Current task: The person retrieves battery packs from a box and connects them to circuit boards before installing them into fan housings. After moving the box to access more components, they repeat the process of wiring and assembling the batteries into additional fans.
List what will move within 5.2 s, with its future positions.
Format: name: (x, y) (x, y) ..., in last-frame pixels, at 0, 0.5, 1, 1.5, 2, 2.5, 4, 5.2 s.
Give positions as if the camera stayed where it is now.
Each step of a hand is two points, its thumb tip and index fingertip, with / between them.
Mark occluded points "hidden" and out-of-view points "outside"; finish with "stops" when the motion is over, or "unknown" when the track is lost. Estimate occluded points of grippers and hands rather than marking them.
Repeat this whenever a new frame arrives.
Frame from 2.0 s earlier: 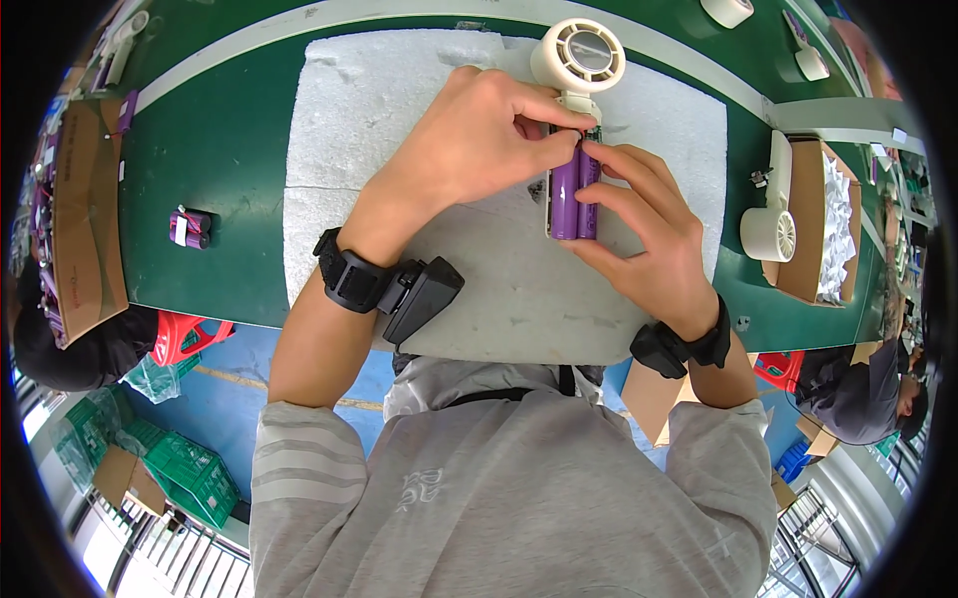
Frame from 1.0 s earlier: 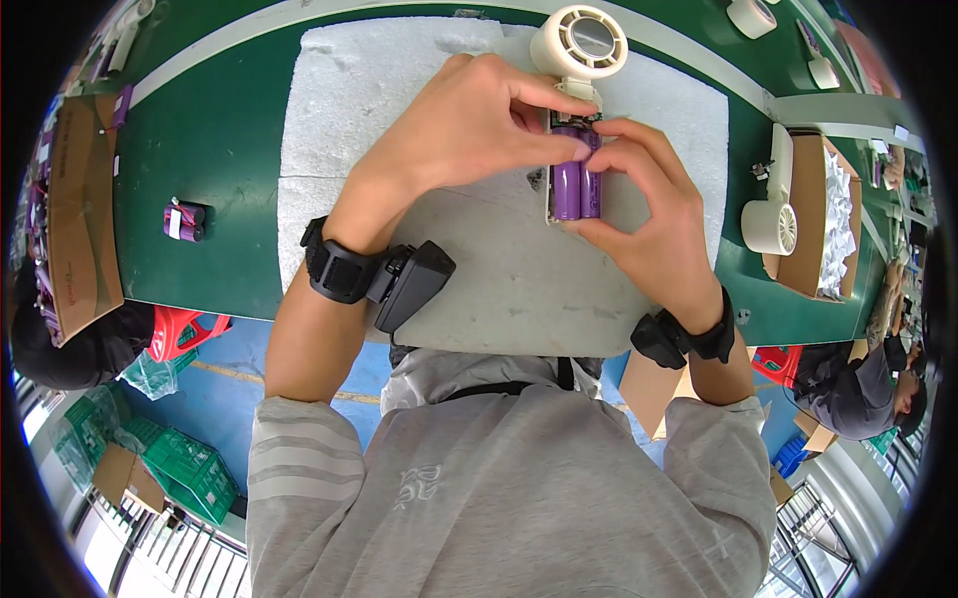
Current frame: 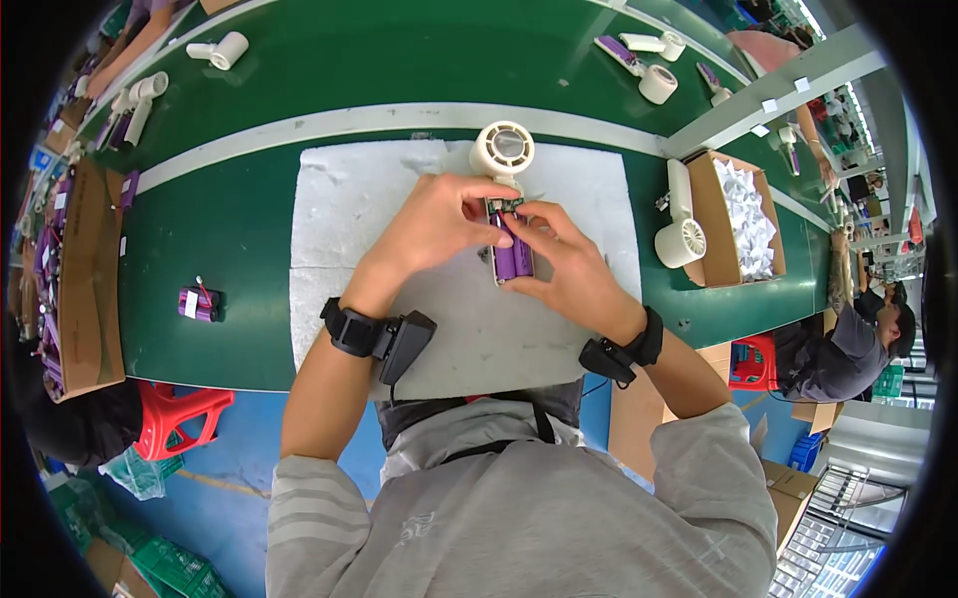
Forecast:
white handheld fan housing: (506, 187) (660, 92) stops
purple battery pack: (512, 248) (565, 48) stops
white handheld fan housing: (681, 220) (642, 186) (581, 143) (510, 188) (517, 193) (510, 193) (511, 202) (514, 202)
purple battery pack: (198, 303) (198, 303) (198, 303) (393, 227) (574, 186) (530, 233) (565, 226) (546, 234)
left hand: (504, 236)/(511, 188) (496, 191)/(495, 155) (441, 151)/(431, 122) (220, 255)/(216, 254) (515, 222)/(514, 183) (489, 224)/(497, 208) (504, 224)/(496, 212) (487, 229)/(497, 195)
right hand: (515, 279)/(509, 213) (653, 175)/(683, 150) (619, 165)/(613, 112) (537, 217)/(523, 204) (546, 197)/(561, 181) (515, 226)/(531, 213) (527, 218)/(532, 205) (514, 229)/(516, 220)

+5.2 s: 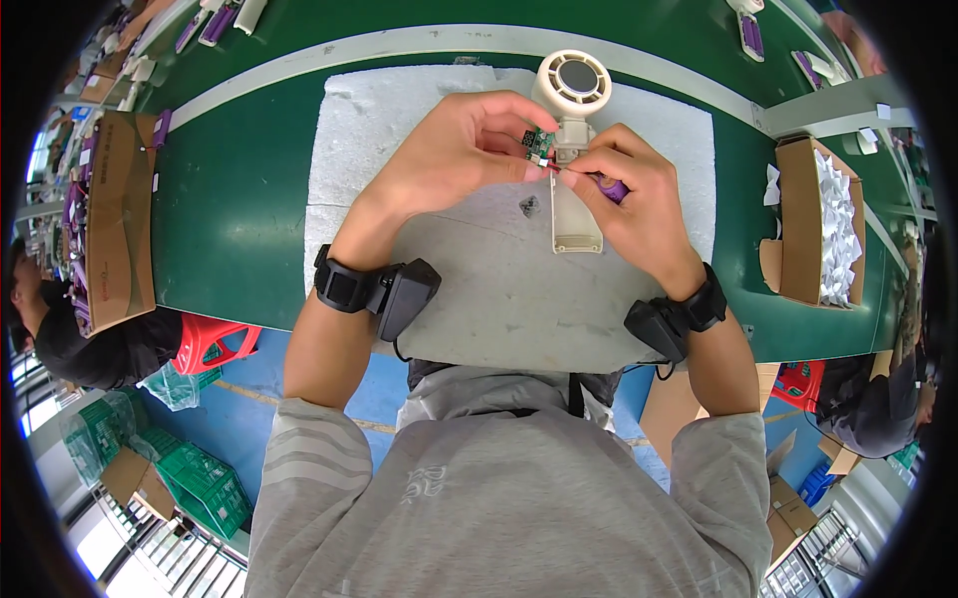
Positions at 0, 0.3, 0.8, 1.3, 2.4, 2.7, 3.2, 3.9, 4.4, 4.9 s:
purple battery pack: (612, 188) (613, 190) (610, 193) (612, 178) (625, 171) (624, 184) (623, 181) (618, 186) (635, 195) (638, 190)
left hand: (535, 176)/(551, 137) (540, 174)/(547, 138) (541, 169)/(559, 134) (546, 165)/(570, 128) (544, 160)/(564, 139) (549, 175)/(573, 144) (554, 171)/(580, 140) (549, 159)/(582, 135) (552, 162)/(588, 147) (560, 177)/(587, 149)
right hand: (569, 179)/(573, 170) (570, 179)/(579, 172) (571, 181)/(579, 173) (571, 163)/(584, 127) (579, 161)/(591, 132) (585, 173)/(593, 153) (587, 165)/(593, 148) (588, 164)/(596, 145) (597, 196)/(600, 152) (647, 185)/(629, 157)

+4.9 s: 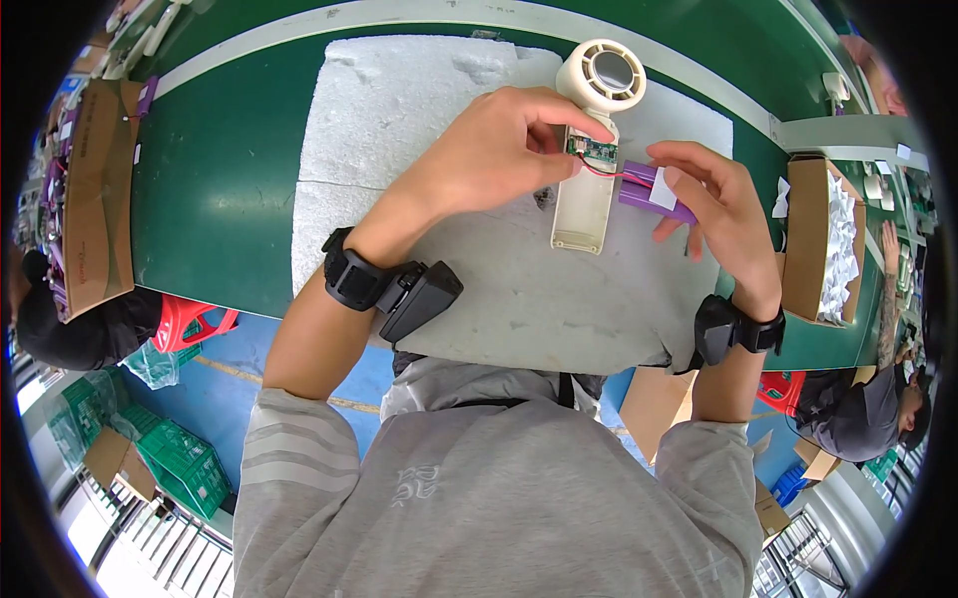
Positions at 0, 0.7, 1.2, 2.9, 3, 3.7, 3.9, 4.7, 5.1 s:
purple battery pack: (656, 191) (633, 182) (639, 187) (650, 188) (650, 188) (650, 188) (650, 188) (645, 196) (612, 254)
white handheld fan housing: hidden outside outside (727, 52) (725, 68) (745, 226) stops
white handheld fan housing: hidden outside outside outside outside outside outside (722, 154) (722, 154)
right hand: (664, 187)/(647, 155) (656, 199)/(659, 196) (660, 192)/(670, 193) (755, 80)/(778, 70) (763, 116)/(785, 105) outside (673, 33)/(693, 29) (632, 207)/(630, 139) (628, 290)/(608, 164)

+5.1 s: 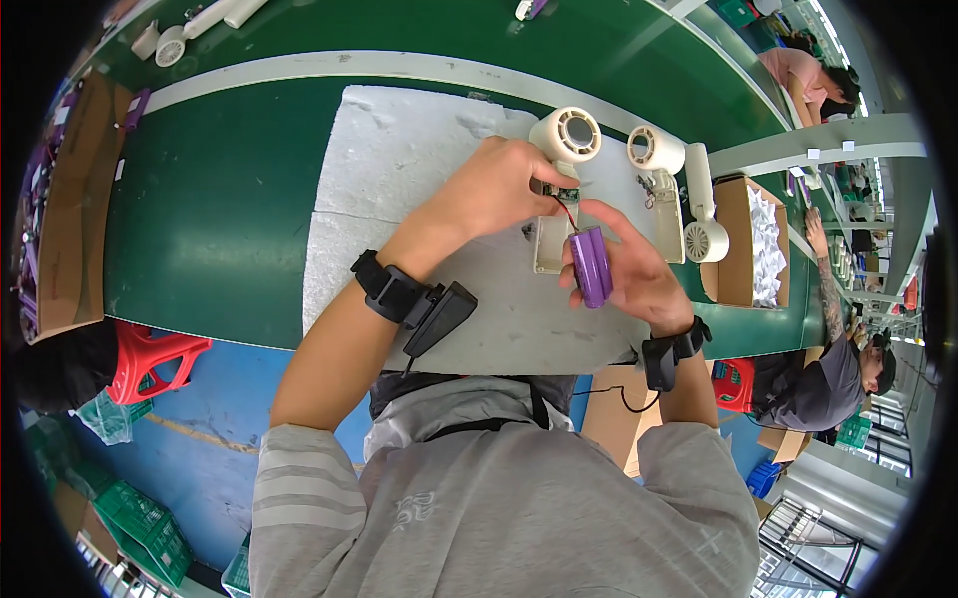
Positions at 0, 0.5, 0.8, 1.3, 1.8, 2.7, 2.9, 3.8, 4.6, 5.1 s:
white handheld fan housing: (558, 185) (561, 185) (562, 185) (562, 184) (561, 182) (555, 184) (556, 185) (686, 71) stops
purple battery pack: (590, 268) (562, 265) (558, 254) (560, 243) (558, 238) (553, 238) (553, 239) (685, 89) stops
white handheld fan housing: (660, 185) (660, 185) (660, 185) (660, 185) (660, 185) (660, 185) (660, 185) (651, 178) (572, 165) (564, 162)
white handheld fan housing: (192, 30) (192, 30) (192, 30) (192, 30) (192, 30) (192, 30) (192, 30) (192, 30) outside outside
left hand: (554, 211)/(573, 185) (558, 205)/(574, 186) (560, 199)/(575, 185) (556, 200)/(572, 187) (559, 199)/(573, 183) (544, 231)/(567, 191) (544, 231)/(569, 188) (498, 120)/(498, 99) (306, 13)/outside outside
right hand: (605, 293)/(577, 201) (558, 302)/(556, 228) (550, 291)/(564, 226) (558, 281)/(566, 230) (553, 278)/(562, 228) (551, 276)/(563, 210) (551, 275)/(561, 210) (639, 182)/(661, 133) (573, 182)/(596, 128) (573, 181)/(597, 125)

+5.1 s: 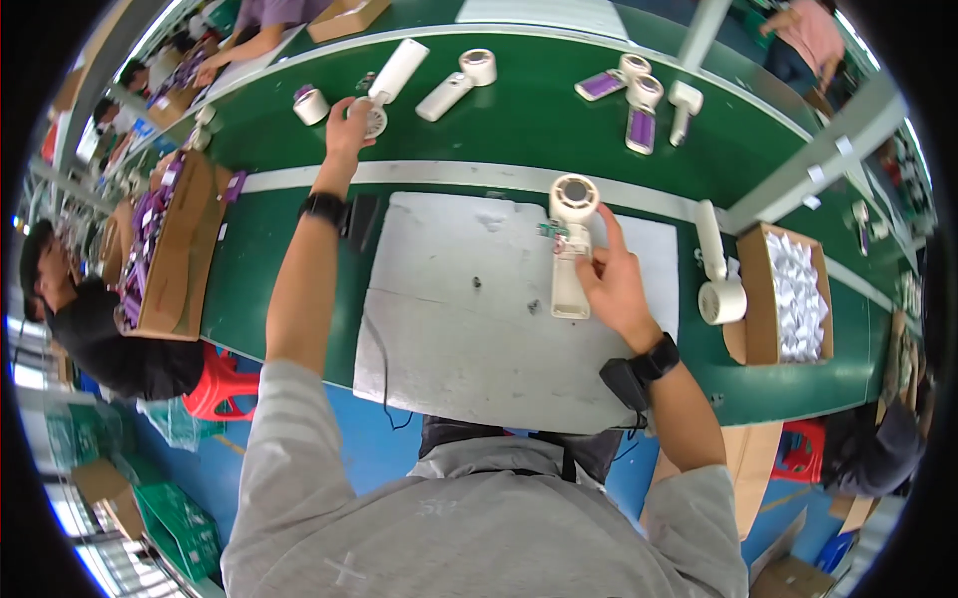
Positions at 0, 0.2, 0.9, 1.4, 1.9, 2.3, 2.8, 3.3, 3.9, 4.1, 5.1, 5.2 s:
white handheld fan housing: (572, 242) (568, 237) (573, 241) (577, 235) (570, 232) (570, 232) (570, 232) (570, 232) (555, 231) (566, 234) stops
white handheld fan housing: (386, 90) (570, 112) (707, 268) stops
purple battery pack: (233, 185) (233, 185) (233, 185) (241, 180) (467, 143) (613, 247) (621, 228) (627, 232) (613, 245) (579, 258) stops
left hand: (376, 101)/(360, 100) (531, 108)/(526, 79) (620, 173)/(634, 126) (244, 191)/(230, 185) (430, 148)/(442, 131) (563, 227)/(573, 178) (482, 317)/(505, 253) (545, 224)/(553, 186) (531, 245)/(540, 227) (536, 239)/(540, 230) (544, 263)/(558, 245) (542, 261)/(558, 243)
right hand: (588, 258)/(607, 203) (582, 261)/(597, 202) (588, 261)/(596, 208) (594, 257)/(600, 202) (594, 250)/(626, 196) (591, 242)/(600, 214) (598, 227)/(617, 208) (597, 222)/(609, 218) (581, 241)/(600, 220) (560, 255)/(576, 239) (564, 260)/(576, 239) (564, 263)/(574, 241)

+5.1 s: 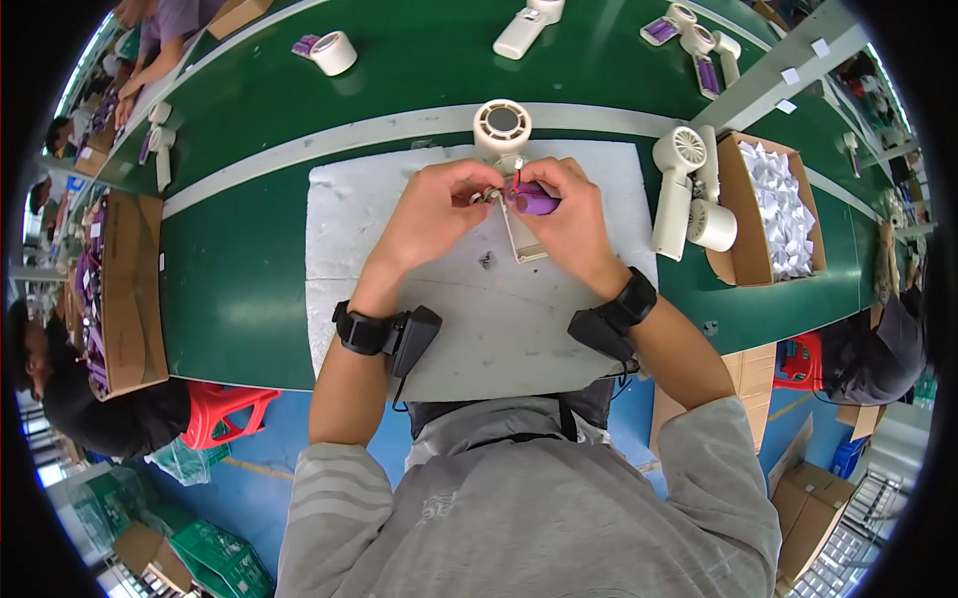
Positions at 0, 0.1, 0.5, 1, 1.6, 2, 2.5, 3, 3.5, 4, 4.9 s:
white handheld fan housing: (510, 176) (512, 174) (510, 173) (511, 175) (507, 198) stops
purple battery pack: (534, 200) (535, 200) (529, 208) (562, 186) (557, 222) (541, 222) (546, 220) (545, 221) (546, 210) hidden hidden
left hand: (488, 210)/(501, 186) (486, 208)/(500, 184) (487, 203)/(499, 188) (497, 205)/(500, 191) (509, 191)/(508, 201) (502, 191)/(507, 195) (487, 214)/(507, 177) (488, 216)/(505, 177) (491, 208)/(496, 178) (467, 212)/(486, 177) (471, 213)/(478, 193)
right hand: (511, 202)/(520, 176) (511, 205)/(518, 179) (520, 211)/(516, 185) (532, 191)/(543, 176) (521, 208)/(518, 201) (518, 204)/(516, 196) (507, 217)/(507, 207) (505, 220)/(505, 210) (509, 209)/(508, 205) (492, 210)/(493, 195) (491, 210)/(497, 173)

